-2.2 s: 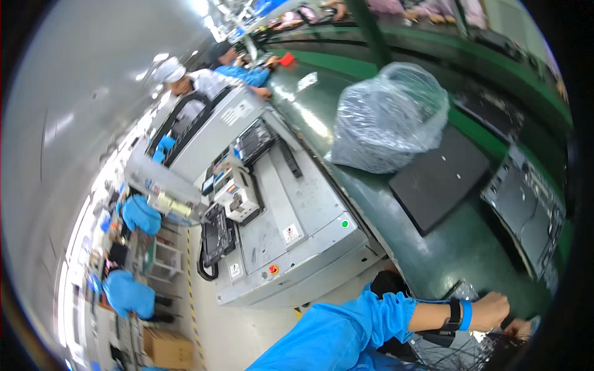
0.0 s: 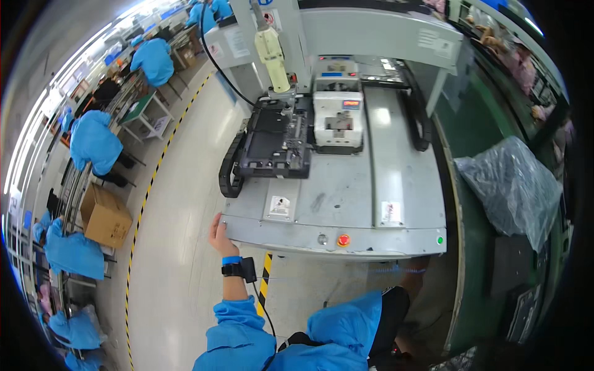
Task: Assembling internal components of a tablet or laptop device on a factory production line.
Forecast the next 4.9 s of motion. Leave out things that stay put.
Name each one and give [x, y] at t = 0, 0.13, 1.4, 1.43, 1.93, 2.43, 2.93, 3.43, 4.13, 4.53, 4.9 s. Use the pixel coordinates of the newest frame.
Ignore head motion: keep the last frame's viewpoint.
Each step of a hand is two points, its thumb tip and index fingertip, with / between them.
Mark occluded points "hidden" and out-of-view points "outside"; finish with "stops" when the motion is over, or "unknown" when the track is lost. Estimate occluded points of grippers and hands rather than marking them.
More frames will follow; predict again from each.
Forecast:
open gray laptop chassis: [455, 362] [455, 362] outside stops
left hand: [222, 224]/[219, 213] [220, 224]/[216, 213] outside outside outside stops

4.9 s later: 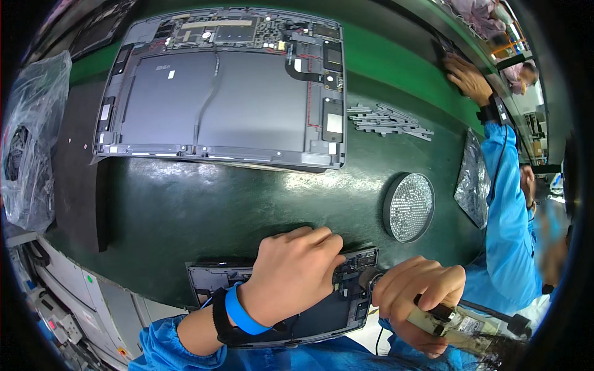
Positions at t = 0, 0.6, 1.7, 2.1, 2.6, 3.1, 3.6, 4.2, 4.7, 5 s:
open gray laptop chassis: [286, 299] [285, 299] [229, 338] [229, 338] [229, 338] [229, 338] [229, 338] [272, 331] [270, 355] [158, 233]
cream electric screwdriver: [450, 325] [422, 343] hidden hidden hidden hidden [460, 241] stops
left hand: [339, 259]/[325, 260] [341, 258]/[327, 258] [117, 280]/[96, 275] [122, 285]/[100, 278] outside outside [156, 323]/[153, 319] [218, 333]/[183, 300] [188, 338]/[150, 297] [98, 245]/[75, 185]
right hand: [420, 361]/[430, 302] [398, 355]/[397, 291] unknown

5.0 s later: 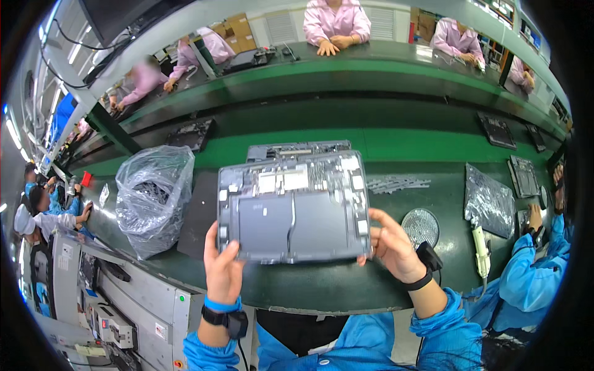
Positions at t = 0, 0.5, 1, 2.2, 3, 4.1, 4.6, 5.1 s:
open gray laptop chassis: [292, 210] [301, 264] [301, 306] [309, 237] [308, 307] stops
left hand: [236, 245]/[219, 220] [241, 298]/[216, 266] [252, 347]/[220, 323] [248, 278]/[222, 246] [251, 346]/[224, 320] [242, 345]/[218, 316] stops
right hand: [383, 230]/[363, 213] [394, 242]/[403, 224] [353, 274]/[353, 265] [409, 240]/[419, 226] [364, 274]/[366, 268] [358, 271]/[359, 263] [357, 273]/[357, 265] [371, 255]/[357, 251]

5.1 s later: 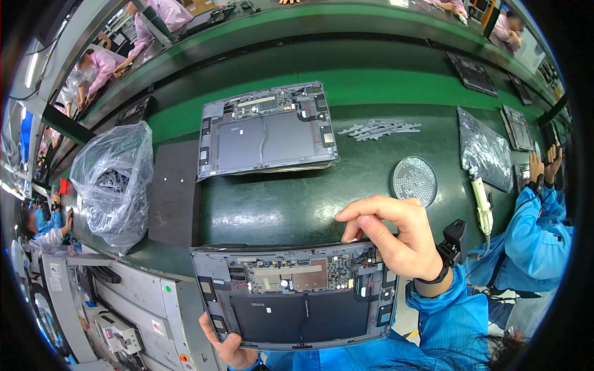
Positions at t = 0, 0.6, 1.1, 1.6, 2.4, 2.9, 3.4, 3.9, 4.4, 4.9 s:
open gray laptop chassis: [296, 295] [296, 296] [292, 287] [268, 258] hidden hidden hidden hidden hidden hidden
left hand: [236, 334]/[204, 306] [236, 336]/[206, 307] [231, 321]/[206, 293] [253, 276]/[235, 246] [311, 251]/[301, 225] [305, 257]/[296, 235] [253, 270]/[244, 262] [201, 281]/[177, 274] [204, 286]/[184, 279] [291, 264]/[281, 247]
right hand: [362, 219]/[344, 217] [364, 215]/[344, 211] [346, 255]/[342, 232] [340, 282]/[344, 243] unknown

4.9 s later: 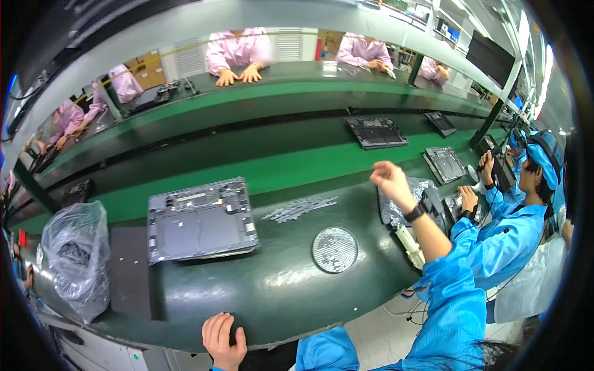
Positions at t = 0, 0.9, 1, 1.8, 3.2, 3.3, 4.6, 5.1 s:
open gray laptop chassis: [377, 132] [361, 137] [360, 137] [344, 241] [227, 338] [227, 340] [224, 308] [225, 306]
left hand: [238, 330]/[227, 318] [252, 334]/[243, 324] [253, 330]/[244, 321] [225, 344]/[225, 331] [217, 346]/[196, 322] [218, 345]/[197, 322] [153, 353]/[140, 346] [161, 359]/[148, 351]
right hand: [372, 179]/[375, 166] [386, 149]/[393, 151] [385, 151]/[391, 152] [405, 273]/[423, 217] [313, 328]/[319, 283] [316, 326]/[323, 280] [310, 293]/[305, 264] [313, 292]/[308, 265]

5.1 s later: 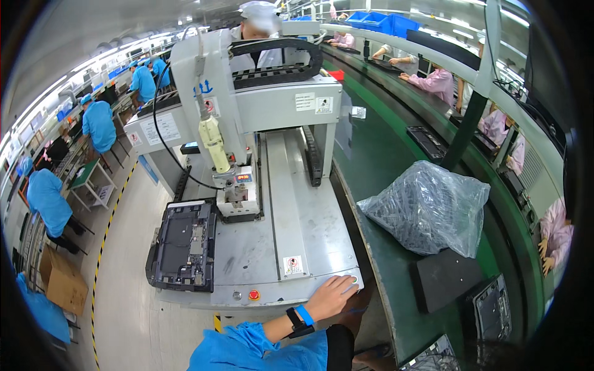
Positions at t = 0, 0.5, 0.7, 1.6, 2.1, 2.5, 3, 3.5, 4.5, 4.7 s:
open gray laptop chassis: [431, 357] [426, 359] [426, 359] [424, 366] outside outside [485, 343] [472, 352] [468, 354] [495, 353]
left hand: [348, 298]/[358, 287] [346, 296]/[354, 285] [347, 296]/[355, 285] [347, 298]/[358, 281] [334, 290]/[339, 276] [339, 290]/[344, 274] [335, 287]/[342, 273] stops

